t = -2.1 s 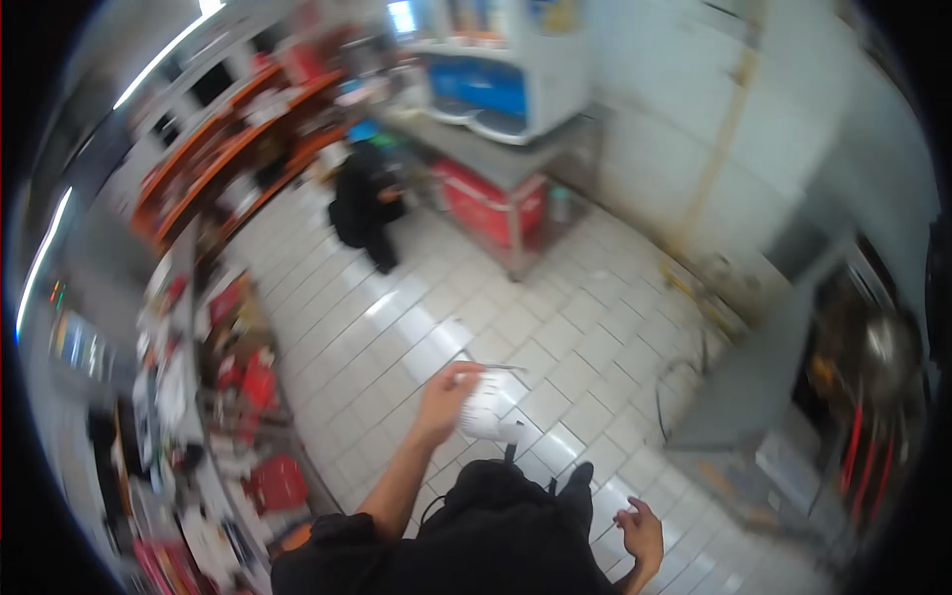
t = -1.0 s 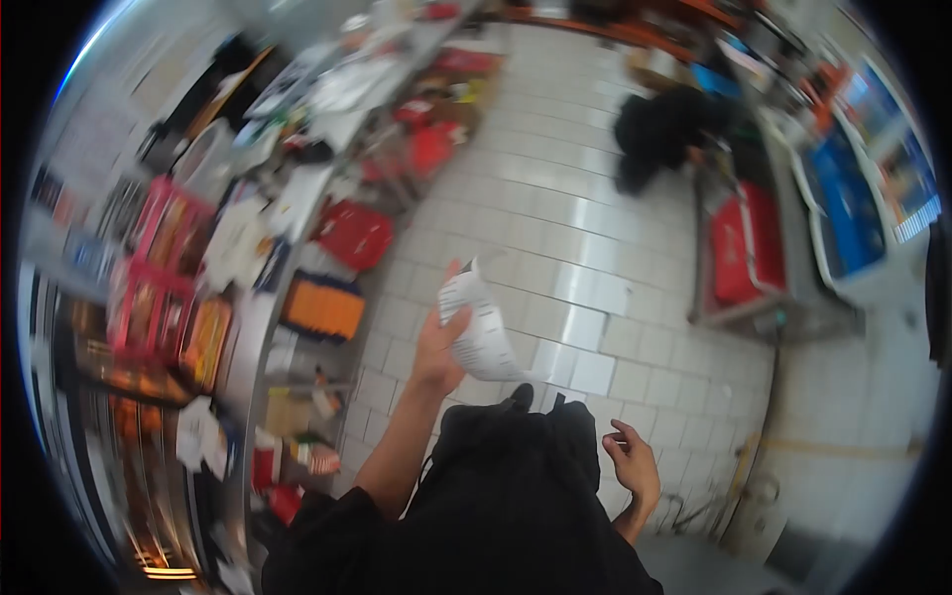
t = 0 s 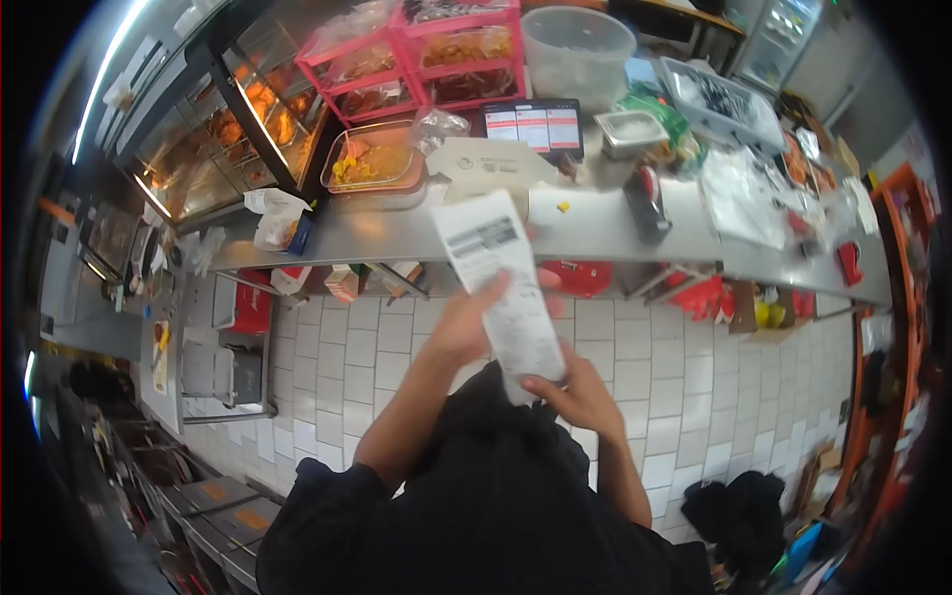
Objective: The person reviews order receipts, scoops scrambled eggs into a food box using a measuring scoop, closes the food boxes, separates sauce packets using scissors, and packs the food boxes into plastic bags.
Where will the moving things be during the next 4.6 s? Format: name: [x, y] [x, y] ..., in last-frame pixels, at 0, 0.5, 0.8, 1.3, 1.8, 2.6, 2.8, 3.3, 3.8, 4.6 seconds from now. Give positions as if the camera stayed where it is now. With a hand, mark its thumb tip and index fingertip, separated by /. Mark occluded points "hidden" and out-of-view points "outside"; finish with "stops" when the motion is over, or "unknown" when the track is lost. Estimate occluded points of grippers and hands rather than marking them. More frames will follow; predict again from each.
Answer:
long white order receipt: [503, 295] [440, 142] [434, 116] [436, 105] [383, 113] [371, 110] [370, 106] [375, 108] [369, 118] [331, 183]
small clear packet of green sauce: hidden hidden hidden hidden hidden hidden hidden [578, 33] [559, 155] hidden
left hand: [502, 269]/[535, 257] [405, 99]/[427, 82] [395, 66]/[405, 50] [393, 97]/[448, 78] [351, 120]/[389, 95] [346, 120]/[377, 89] [346, 116]/[376, 84] [349, 117]/[381, 86] [335, 127]/[376, 98] [331, 192]/[326, 181]
right hand: [537, 371]/[537, 344] [484, 202]/[480, 224] [473, 183]/[468, 208] [474, 165]/[474, 178] [541, 197]/[550, 203] [583, 77]/[588, 82] [578, 74]/[583, 80] [569, 19]/[577, 21] [537, 125]/[538, 116] [342, 135]/[352, 133]

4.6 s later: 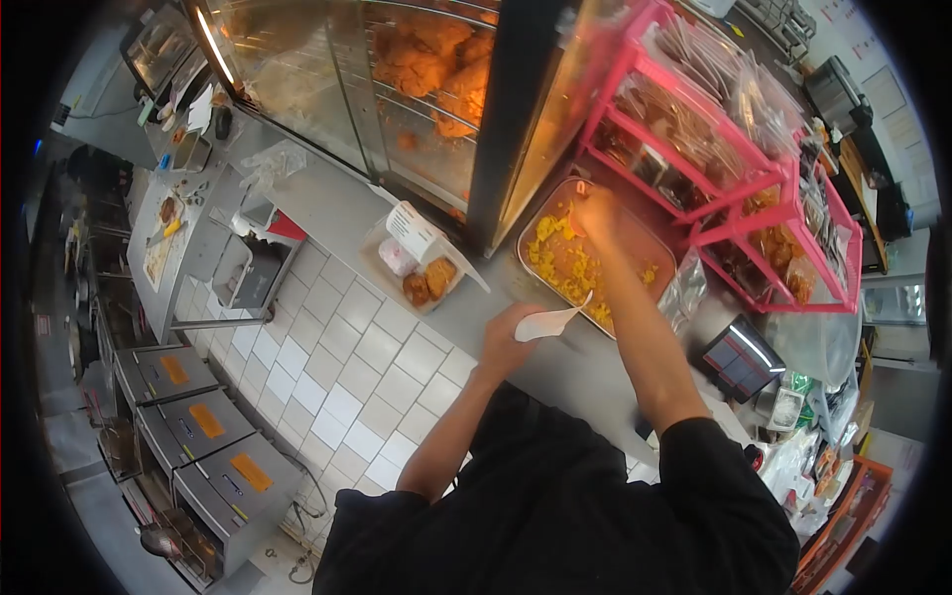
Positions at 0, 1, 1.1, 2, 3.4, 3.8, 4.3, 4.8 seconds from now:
long white order receipt: [547, 323] [516, 254] [514, 263] [515, 262] [506, 255] [511, 250] stops
orange measuring scoop: [577, 217] [577, 207] [553, 223] [566, 266] [708, 427] [649, 291] [585, 221] [579, 207]
left hand: [539, 333]/[541, 313] [530, 266]/[523, 266] [530, 262]/[525, 263] [527, 257]/[520, 257] [525, 258]/[519, 262] [529, 261]/[525, 254] stops
right hand: [572, 191]/[582, 194] [576, 239]/[578, 240] [562, 256]/[563, 250] [586, 285]/[587, 282] [690, 448]/[701, 440] [637, 314]/[638, 316] [588, 245]/[589, 251] [569, 237]/[571, 242]

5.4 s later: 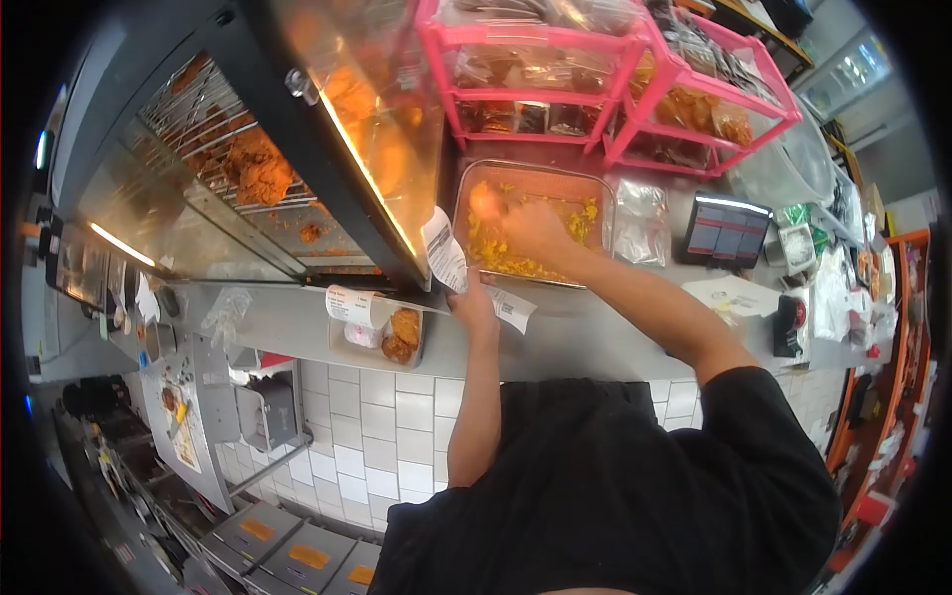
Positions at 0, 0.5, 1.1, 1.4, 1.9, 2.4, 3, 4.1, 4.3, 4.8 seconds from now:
long white order receipt: [452, 265] [453, 261] [451, 260] [451, 261] [452, 263] [454, 268] [543, 285] [500, 281] [522, 266] [826, 406]
orange measuring scoop: [486, 202] [485, 203] [496, 236] [507, 226] [514, 246] [475, 241] [658, 294] [514, 207] [539, 195] hidden
left hand: [475, 271]/[465, 265] [476, 268]/[468, 265] [475, 268]/[463, 260] [476, 270]/[460, 261] [476, 268]/[463, 261] [478, 268]/[465, 265] [541, 297]/[581, 289] [494, 278]/[506, 270] [511, 272]/[535, 277] [830, 409]/[833, 385]
right hand: [506, 235]/[510, 231] [498, 233]/[508, 228] [530, 247]/[529, 244] [540, 241]/[541, 239] [529, 264]/[532, 265] [487, 250]/[490, 257] [681, 313]/[663, 310] [580, 251]/[576, 225] [614, 271]/[613, 240] [761, 452]/[759, 443]

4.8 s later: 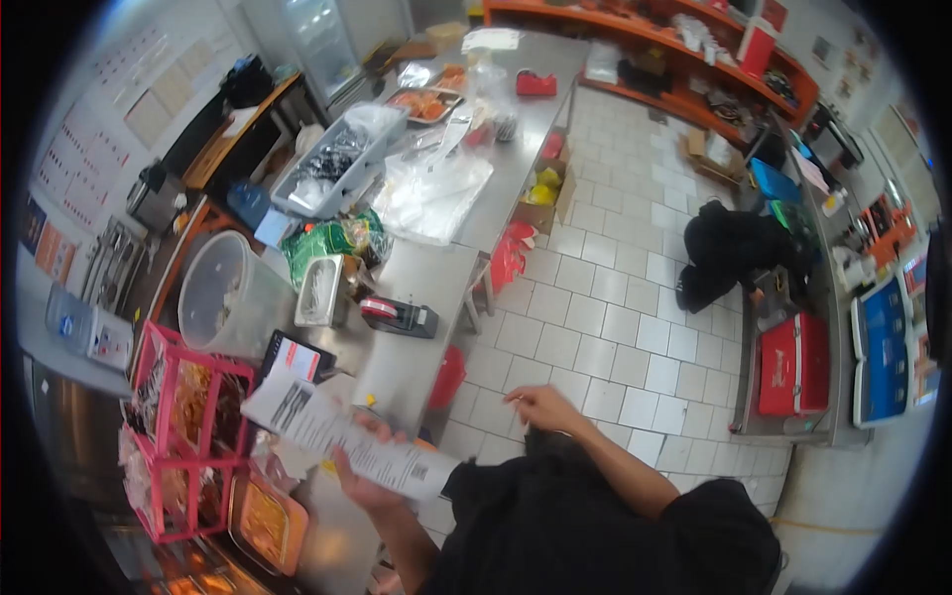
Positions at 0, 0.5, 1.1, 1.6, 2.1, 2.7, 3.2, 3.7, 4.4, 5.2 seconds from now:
long white order receipt: [345, 436] [482, 234] [463, 157] [521, 312] [536, 565] outside outside outside outside outside
left hand: [330, 450]/[338, 401] [485, 233]/[484, 212] [480, 149]/[466, 149] [558, 306]/[545, 306] [551, 548]/[539, 545] outside outside outside outside outside
right hand: [518, 404]/[508, 402] [584, 300]/[574, 301] [612, 190]/[606, 193] [569, 230]/[561, 237] [504, 408]/[496, 415] outside outside outside outside outside

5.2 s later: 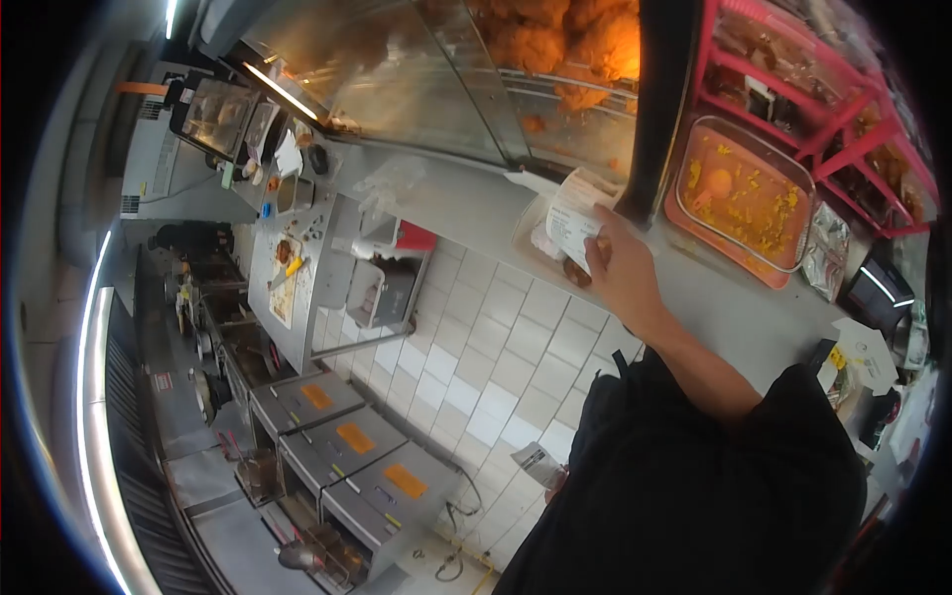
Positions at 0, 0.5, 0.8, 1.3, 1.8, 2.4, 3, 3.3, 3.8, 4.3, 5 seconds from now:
long white order receipt: [538, 466] [531, 465] [539, 474] [497, 434] [486, 413] [473, 389] [493, 325] [611, 337] [845, 307] [894, 378] [891, 401]
orange food box with attached receipt: [565, 231] [567, 244] [571, 246] [574, 234] [575, 235] [578, 236] [601, 255] stops
left hand: [563, 471]/[564, 467] [549, 473]/[550, 465] [558, 484]/[559, 476] [512, 449]/[517, 448] [497, 450]/[497, 450] [470, 419]/[471, 417] [493, 341]/[506, 331] [608, 365]/[634, 343] [843, 358]/[839, 320] [885, 401]/[900, 373] [880, 424]/[902, 383]
right hand: [591, 247]/[600, 205] [604, 235]/[604, 225] [605, 266]/[606, 262] [600, 285]/[599, 276] [597, 284]/[601, 276] [579, 279]/[580, 268] [642, 329]/[656, 302] [723, 434]/[741, 411] [855, 432]/[857, 422] [861, 410]/[860, 403] [869, 411]/[870, 404]

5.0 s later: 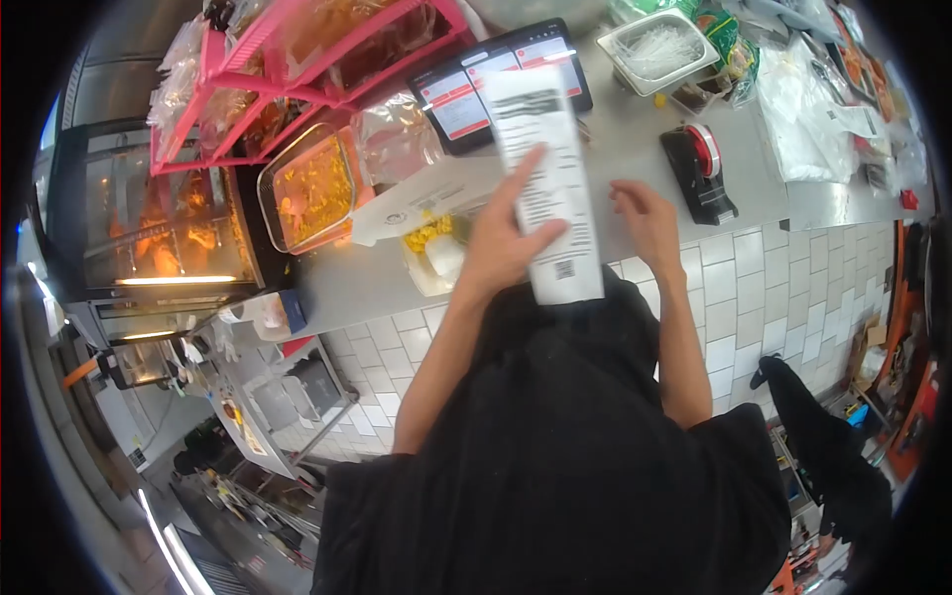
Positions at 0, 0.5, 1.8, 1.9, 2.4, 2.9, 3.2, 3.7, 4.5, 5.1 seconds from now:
long white order receipt: [544, 186] [598, 196] [612, 173] stops
orange Mang Katsu food box: [439, 241] [439, 241] [460, 246] [457, 251] [482, 244] [481, 249] [483, 252] [480, 251] [488, 253] [496, 252]
left hand: [562, 229]/[540, 147] [599, 246]/[590, 185] [394, 233]/[399, 226] [437, 267]/[429, 254] [428, 246]/[432, 237] [411, 240]/[421, 246] [427, 255]/[427, 243] [467, 290]/[463, 226] [470, 292]/[483, 255] [474, 292]/[486, 255]
right hand: [617, 200]/[611, 190] [609, 223]/[603, 214] [569, 187]/[560, 174] [514, 200]/[523, 187] [508, 214]/[516, 194] [515, 211]/[524, 222] [519, 217]/[519, 210] [511, 276]/[494, 230] [573, 224]/[566, 204] [528, 143]/[527, 113]

